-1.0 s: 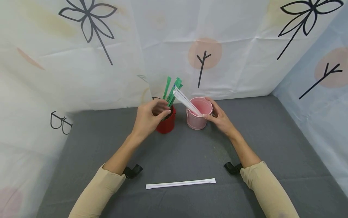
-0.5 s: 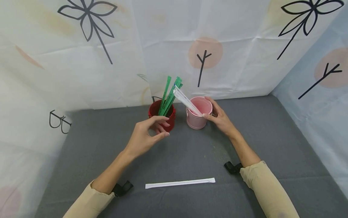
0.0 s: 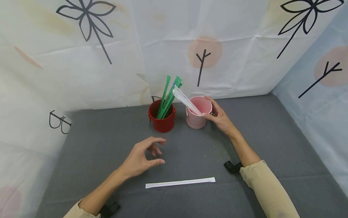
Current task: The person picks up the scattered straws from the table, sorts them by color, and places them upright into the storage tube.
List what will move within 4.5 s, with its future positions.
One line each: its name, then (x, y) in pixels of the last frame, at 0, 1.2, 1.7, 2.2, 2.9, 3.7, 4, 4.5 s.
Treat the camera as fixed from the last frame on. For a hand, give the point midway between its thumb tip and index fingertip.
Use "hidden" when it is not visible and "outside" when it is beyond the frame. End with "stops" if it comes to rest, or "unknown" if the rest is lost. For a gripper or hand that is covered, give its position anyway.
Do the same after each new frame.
white paper-wrapped straw: (180, 182) (180, 181) (179, 174) (177, 171) (173, 141) (172, 106) (175, 106) (188, 108)
left hand: (164, 154) (157, 184) (157, 178) (154, 163) (147, 139) (147, 104) (153, 100) (169, 100)

